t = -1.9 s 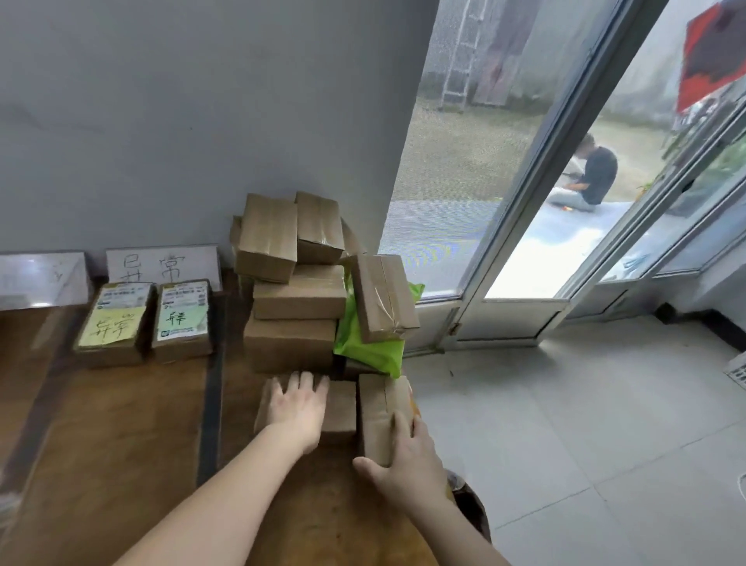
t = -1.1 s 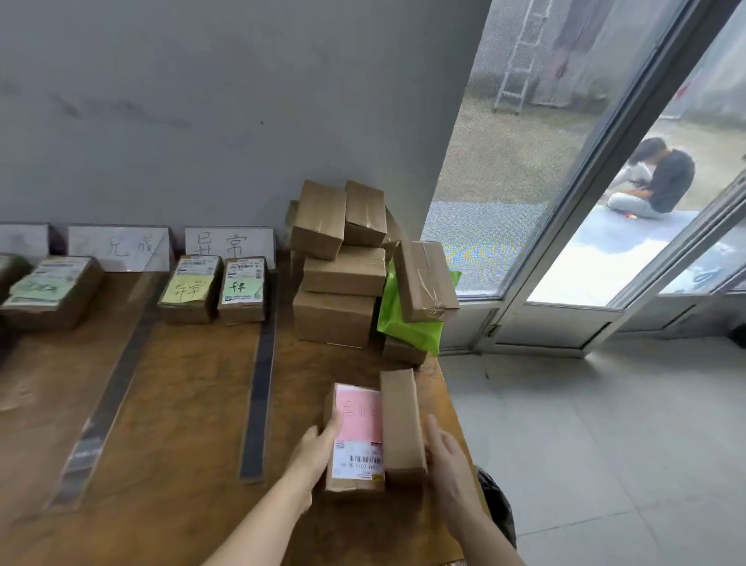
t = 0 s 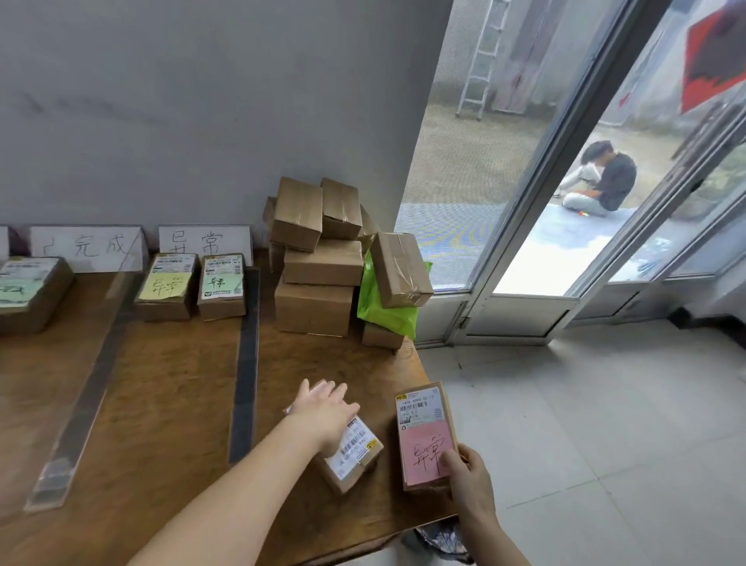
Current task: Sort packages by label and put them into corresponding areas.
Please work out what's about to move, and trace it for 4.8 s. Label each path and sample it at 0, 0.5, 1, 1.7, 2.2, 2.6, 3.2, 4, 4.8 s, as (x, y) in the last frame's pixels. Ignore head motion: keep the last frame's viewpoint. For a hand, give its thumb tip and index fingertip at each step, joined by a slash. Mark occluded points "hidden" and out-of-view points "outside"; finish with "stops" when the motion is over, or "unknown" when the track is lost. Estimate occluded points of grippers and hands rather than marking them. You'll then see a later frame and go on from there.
cardboard box with pink 待处理 note: (344, 446) (358, 487) (335, 456) outside outside outside outside outside outside
cardboard box with pink 异常 note: (425, 436) (426, 466) (408, 417) (135, 416) (113, 378) (143, 359) (157, 347) (150, 345) (150, 345)
left hand: (328, 435)/(349, 403) (357, 454)/(340, 475) (320, 452)/(314, 435) outside outside outside outside outside outside
right hand: (438, 455)/(440, 454) (437, 489)/(444, 485) (415, 454)/(431, 427) (138, 464)/(177, 430) (101, 401)/(146, 392) (139, 367)/(178, 367) (156, 355)/(189, 361) outside outside

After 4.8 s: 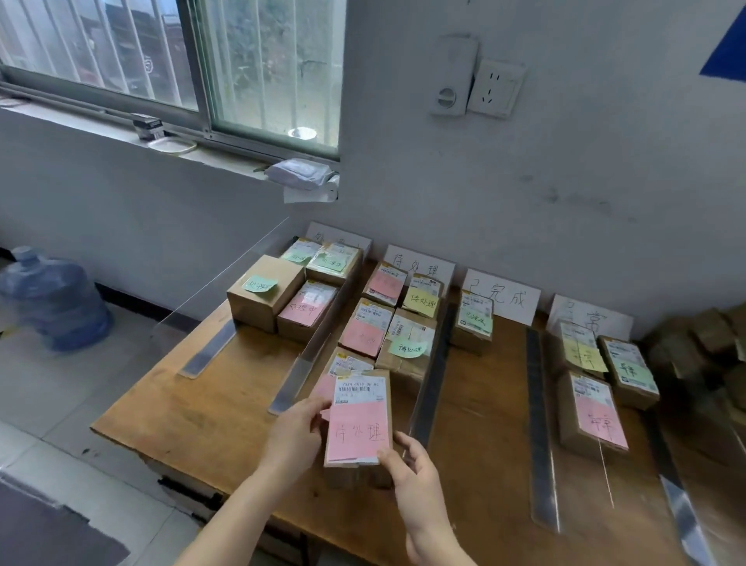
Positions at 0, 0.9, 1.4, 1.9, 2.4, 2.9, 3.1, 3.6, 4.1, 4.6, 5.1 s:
cardboard box with pink 待处理 note: (359, 425) (381, 417) (386, 412) (379, 408) stops
left hand: (324, 417)/(333, 393) (322, 435)/(333, 393) (328, 439)/(341, 397) (375, 405)/(385, 382) (604, 449)/(611, 419) outside outside outside outside outside outside
right hand: (379, 440)/(391, 432) (378, 450)/(392, 455) (384, 450)/(380, 459) (425, 475)/(428, 482) (663, 540)/(677, 519) outside outside outside outside outside outside

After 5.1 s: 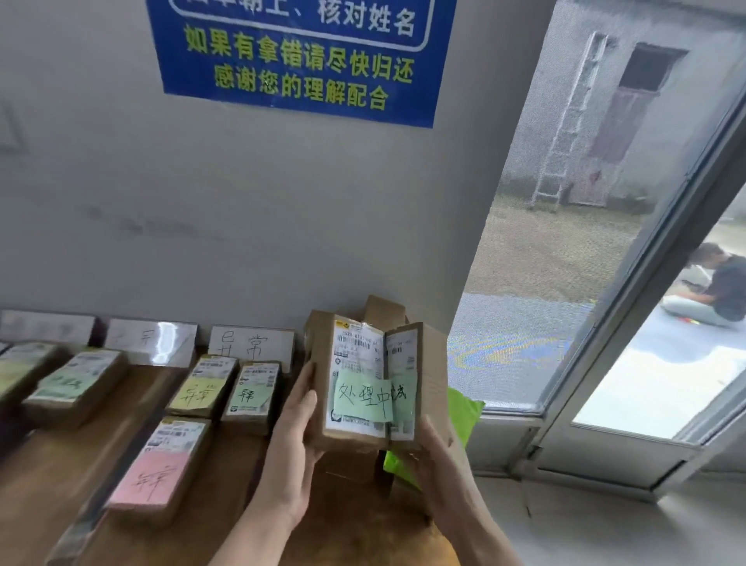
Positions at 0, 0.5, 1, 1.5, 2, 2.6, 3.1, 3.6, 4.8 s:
cardboard box with green 处理中 note: (349, 380) (264, 452) (77, 515) outside outside outside outside outside outside
cardboard box with green 已完成 note: (416, 385) (348, 416) (173, 463) outside (40, 408) (120, 389) (130, 383) (122, 384) (122, 384)
left hand: (322, 382)/(323, 362) (238, 483)/(239, 439) (5, 561)/(22, 508) outside outside outside outside outside outside
right hand: (410, 422)/(404, 398) (372, 458)/(365, 442) (154, 546)/(226, 467) outside/(3, 492) (21, 426)/(83, 420) (121, 396)/(152, 402) (131, 400)/(158, 400) outside outside

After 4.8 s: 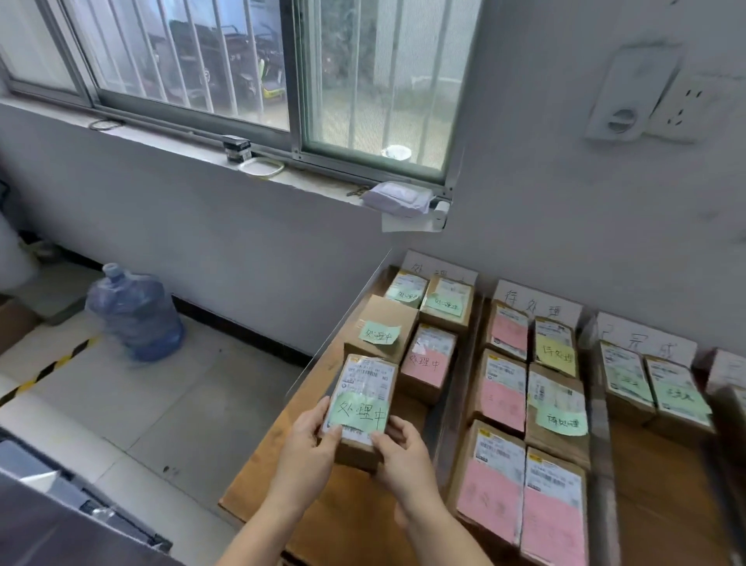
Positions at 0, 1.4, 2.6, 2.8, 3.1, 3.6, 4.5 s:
cardboard box with green 处理中 note: (360, 408) (345, 379) hidden hidden hidden hidden hidden
left hand: (337, 422)/(330, 391) (372, 402)/(382, 374) outside outside outside outside outside
right hand: (373, 432)/(382, 415) (392, 415)/(402, 383) outside outside outside outside outside

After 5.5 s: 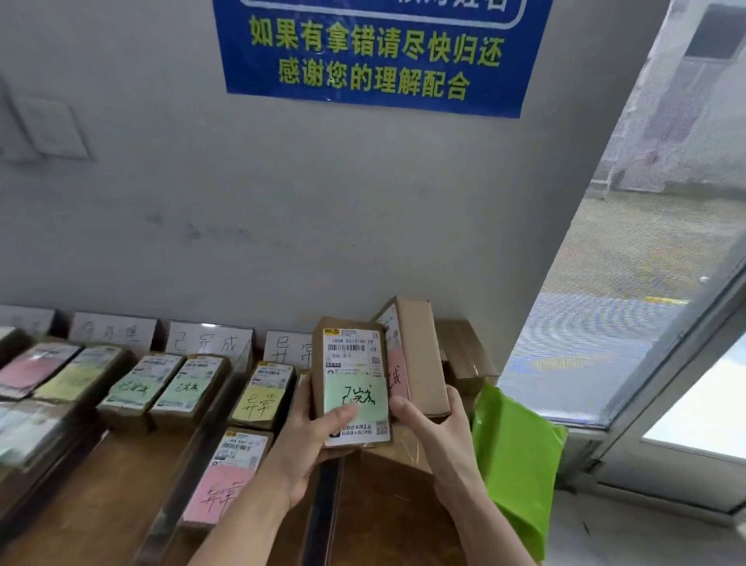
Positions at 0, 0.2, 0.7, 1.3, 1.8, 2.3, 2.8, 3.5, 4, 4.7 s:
cardboard box with green 已完成 note: (352, 384) (318, 398) (200, 441) (43, 486) (83, 474) (118, 476) (122, 471) (131, 449) stops
cardboard box with pink 已完成 note: (410, 358) (397, 365) (287, 395) (82, 465) (131, 474) (153, 475) (150, 470) (153, 459) stops
left hand: (373, 408)/(346, 373) (323, 423)/(311, 393) (159, 482)/(172, 442) outside (4, 491)/(7, 459) (44, 492)/(47, 454) (43, 505)/(64, 452) (70, 473)/(97, 430) (190, 447)/(217, 407) (400, 485)/(409, 439)
right hand: (391, 407)/(412, 383) (400, 413)/(407, 395) (280, 445)/(319, 411) (41, 498)/(96, 478) (115, 487)/(140, 487) (134, 499)/(170, 479) (116, 515)/(136, 466) (96, 466)/(123, 432) (243, 490)/(278, 458) (459, 508)/(490, 482)

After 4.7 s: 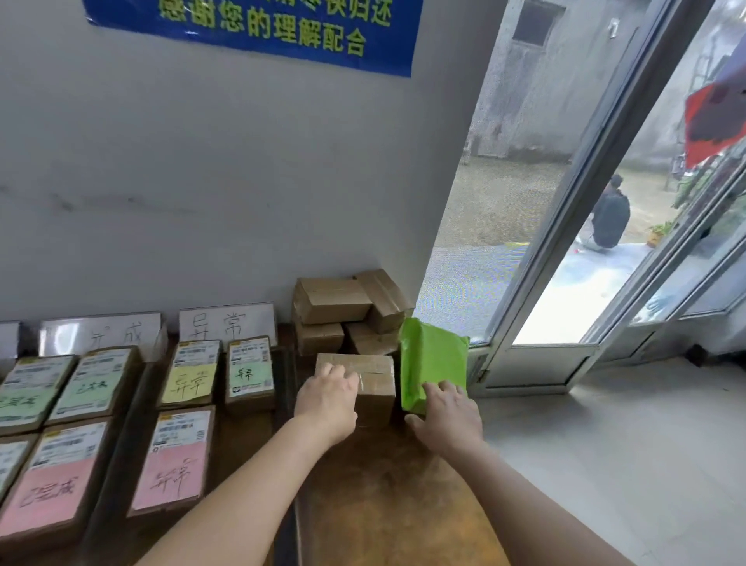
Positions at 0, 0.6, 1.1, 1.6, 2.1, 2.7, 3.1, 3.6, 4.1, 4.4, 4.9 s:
cardboard box with yellow 已完成 note: (359, 389) (361, 385) (367, 399) (371, 357) (378, 351) (342, 363) (347, 415) (302, 465) outside outside outside
green plastic mailer bag: (432, 364) (432, 366) (448, 366) (438, 370) (438, 364) (412, 354) (417, 390) (366, 392) (263, 406) (241, 463) (256, 455)
left hand: (355, 407)/(354, 370) (353, 402)/(362, 345) (380, 405)/(351, 353) (341, 347)/(360, 362) (373, 333)/(334, 330) (330, 364)/(335, 353) (342, 414)/(268, 392) (281, 539)/(199, 442) outside/(22, 531) outside outside
right hand: (404, 410)/(423, 385) (409, 389)/(436, 354) (448, 373)/(464, 362) (460, 382)/(443, 388) (452, 370)/(422, 373) (436, 379)/(428, 371) (436, 426)/(438, 422) (380, 440)/(378, 426) (264, 469)/(283, 441) (235, 504)/(253, 498) (252, 476)/(267, 472)

